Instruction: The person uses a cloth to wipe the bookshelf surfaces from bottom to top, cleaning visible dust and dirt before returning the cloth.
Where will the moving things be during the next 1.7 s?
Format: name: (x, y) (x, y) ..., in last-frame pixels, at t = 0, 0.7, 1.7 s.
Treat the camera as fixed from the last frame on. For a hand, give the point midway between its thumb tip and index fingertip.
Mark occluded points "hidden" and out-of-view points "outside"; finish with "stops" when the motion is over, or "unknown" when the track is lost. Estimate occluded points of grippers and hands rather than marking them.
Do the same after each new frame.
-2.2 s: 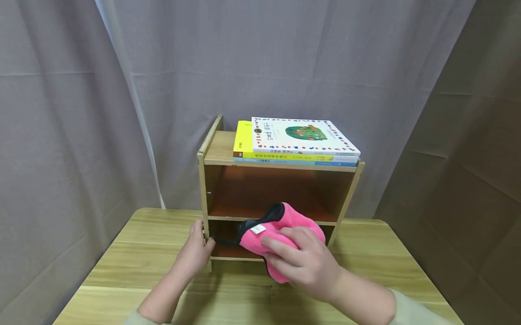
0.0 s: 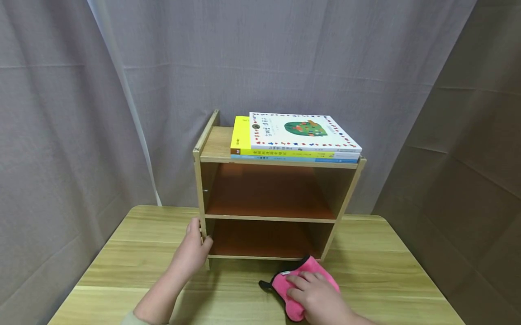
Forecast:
pink cloth with black trim: (304, 287) (293, 294) (292, 299)
right hand: (303, 296) (291, 302) (280, 305)

